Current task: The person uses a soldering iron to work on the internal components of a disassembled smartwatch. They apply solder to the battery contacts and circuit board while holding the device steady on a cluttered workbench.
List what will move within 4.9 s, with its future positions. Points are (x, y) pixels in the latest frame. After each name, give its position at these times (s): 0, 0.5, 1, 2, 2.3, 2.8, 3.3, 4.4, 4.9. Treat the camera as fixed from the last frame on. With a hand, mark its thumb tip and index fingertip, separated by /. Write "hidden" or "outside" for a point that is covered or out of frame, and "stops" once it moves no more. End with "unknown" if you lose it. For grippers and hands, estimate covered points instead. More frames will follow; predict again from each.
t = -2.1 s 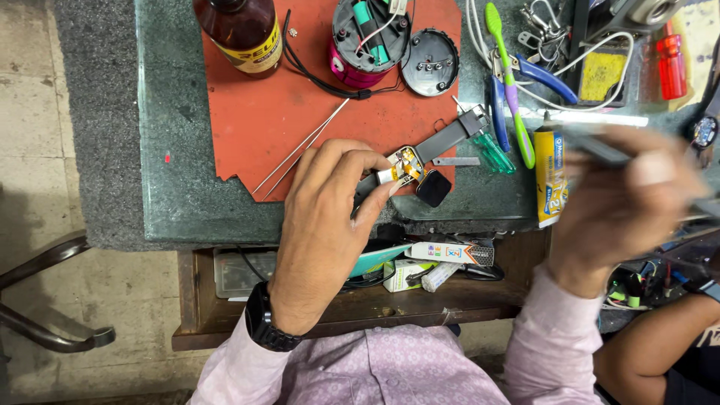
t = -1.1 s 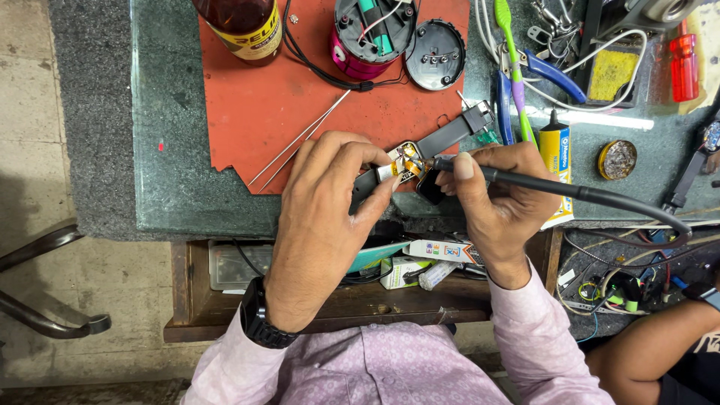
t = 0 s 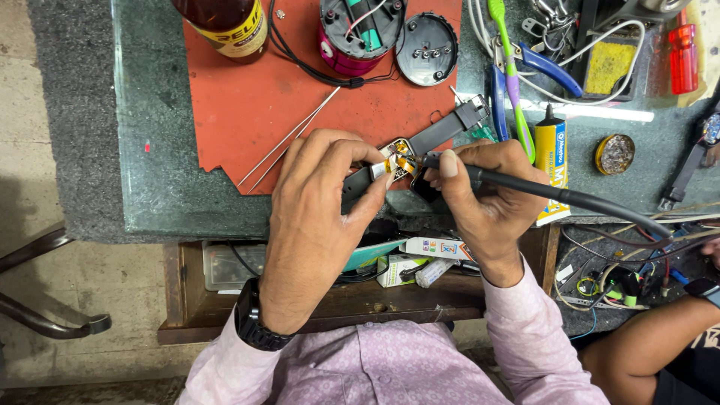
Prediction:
black soldering iron: (529, 187) (539, 191) (532, 193) (527, 195) (524, 195) (543, 199) (569, 201) hidden hidden
left hand: (385, 181)/(373, 157) (385, 176)/(372, 157) (386, 177)/(371, 156) (385, 178)/(367, 161) (384, 178)/(367, 161) (384, 178)/(367, 164) (388, 183)/(377, 172) outside outside
right hand: (446, 157)/(462, 165) (456, 159)/(474, 168) (448, 161)/(466, 171) (444, 160)/(460, 170) (442, 160)/(459, 169) (473, 159)/(488, 165) (523, 162)/(524, 150) (688, 39)/(686, 55) (645, 185)/(704, 153)

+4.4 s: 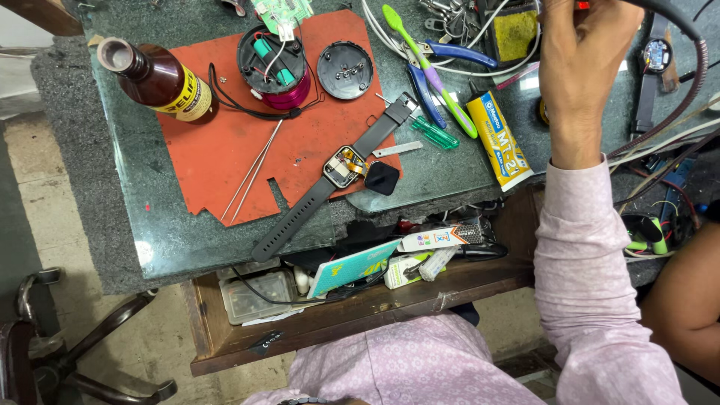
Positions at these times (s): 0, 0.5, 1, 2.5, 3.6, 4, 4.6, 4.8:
small silver battery with yellow tape: hidden hidden (407, 263) (365, 255) (380, 250) (383, 250) (340, 232) (328, 237)
left hand: (469, 375)/(469, 369) (461, 358)/(472, 350) (401, 286)/(405, 272) (358, 262)/(354, 250) (372, 261)/(370, 248) (372, 265)/(372, 250) (332, 245)/(329, 228) (326, 249)/(319, 228)
right hand: outside/(565, 2) (527, 126)/(569, 83) (473, 254)/(464, 232) (383, 246)/(385, 242) (399, 247)/(397, 234) (412, 246)/(415, 234) (542, 138)/(557, 98) (595, 34)/(614, 22)

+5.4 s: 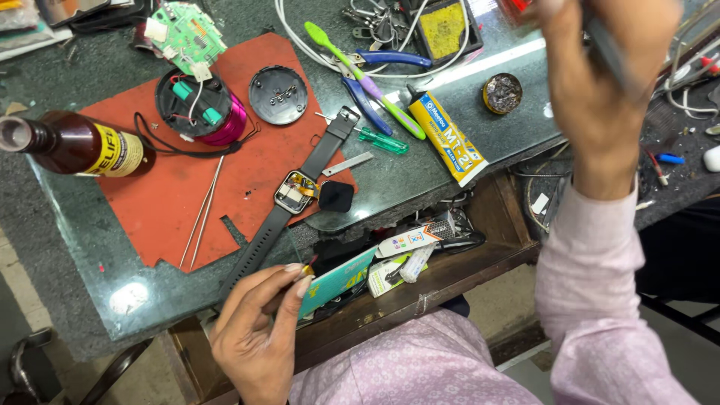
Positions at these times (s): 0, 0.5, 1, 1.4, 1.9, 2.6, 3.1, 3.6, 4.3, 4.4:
black soldering iron: (605, 47) (564, 65) (246, 170) (297, 225) (326, 240) (319, 243) (319, 243) (323, 241) (318, 242) (318, 242)
small silver battery with yellow tape: (305, 272) (245, 269) (184, 267) (199, 234) (211, 220) stops
round yellow tin of solder flux: (502, 93) (507, 89) (248, 215) (254, 211) stops
left hand: (300, 284)/(291, 267) (246, 280)/(234, 265) (190, 273)/(169, 261) (207, 254)/(192, 238) (216, 245)/(208, 220) (224, 245)/(212, 216) (227, 240)/(218, 217) (227, 233)/(223, 221) stops
right hand: (540, 9)/(541, 20) (484, 125)/(511, 104) (242, 247)/(232, 214) (296, 238)/(287, 201) (305, 230)/(299, 213) (293, 234)/(279, 215) (294, 231)/(281, 214) (296, 230)/(283, 215) (294, 233)/(276, 215) (293, 233)/(275, 215)

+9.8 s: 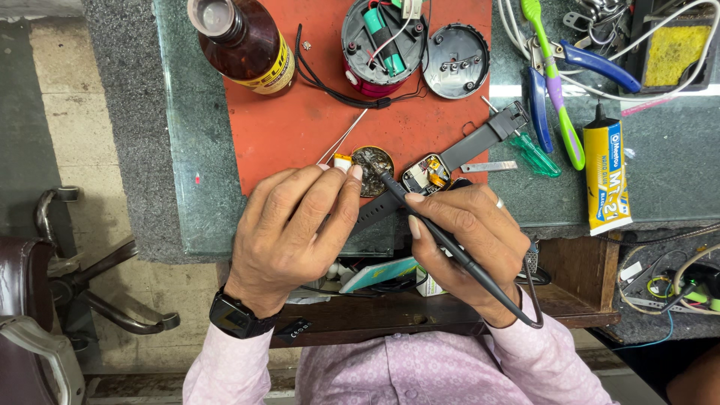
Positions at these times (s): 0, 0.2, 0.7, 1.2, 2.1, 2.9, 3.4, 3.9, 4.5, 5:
black soldering iron: (448, 243) (453, 246) (529, 219) (562, 169) (545, 179) (559, 177) (569, 178) (571, 199) (548, 205) (540, 213)
small silver battery with yellow tape: (342, 163) (343, 164) (344, 176) (404, 155) (404, 156) (403, 158) (411, 179) (421, 168) hidden hidden
right hand: (414, 218)/(417, 195) (419, 217)/(423, 199) (528, 208)/(521, 191) (559, 168)/(540, 161) (536, 178)/(523, 166) (550, 173)/(540, 162) (545, 173)/(549, 157) (542, 180)/(549, 175) (526, 198)/(546, 193) (516, 208)/(534, 204)

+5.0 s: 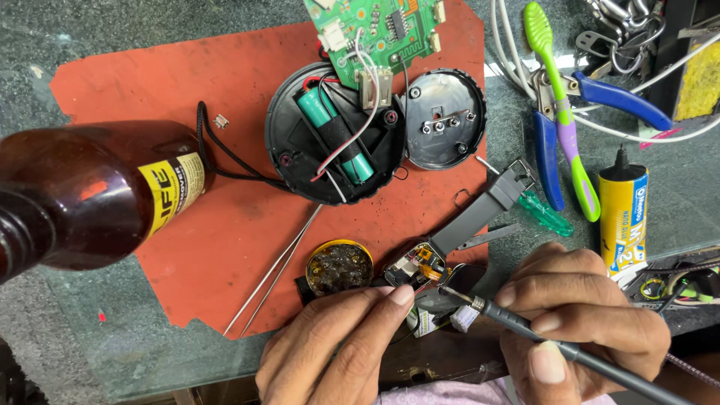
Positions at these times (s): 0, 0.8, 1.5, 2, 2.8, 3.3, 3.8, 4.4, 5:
black soldering iron: (568, 351) (576, 353) (582, 347) (601, 352) (608, 364) (596, 367) (588, 369) (573, 374) (576, 371)
left hand: (389, 297)/(399, 282) (394, 305)/(402, 290) (396, 318)/(406, 287) (391, 303)/(400, 287) (405, 303)/(408, 292) stops
right hand: (536, 343)/(555, 326) (544, 351)/(561, 330) (553, 344)/(560, 321) (554, 331)/(553, 309) (532, 320)/(554, 299) (516, 316)/(539, 300) (505, 311)/(527, 299) (492, 315)/(512, 298) (503, 323)/(527, 304)

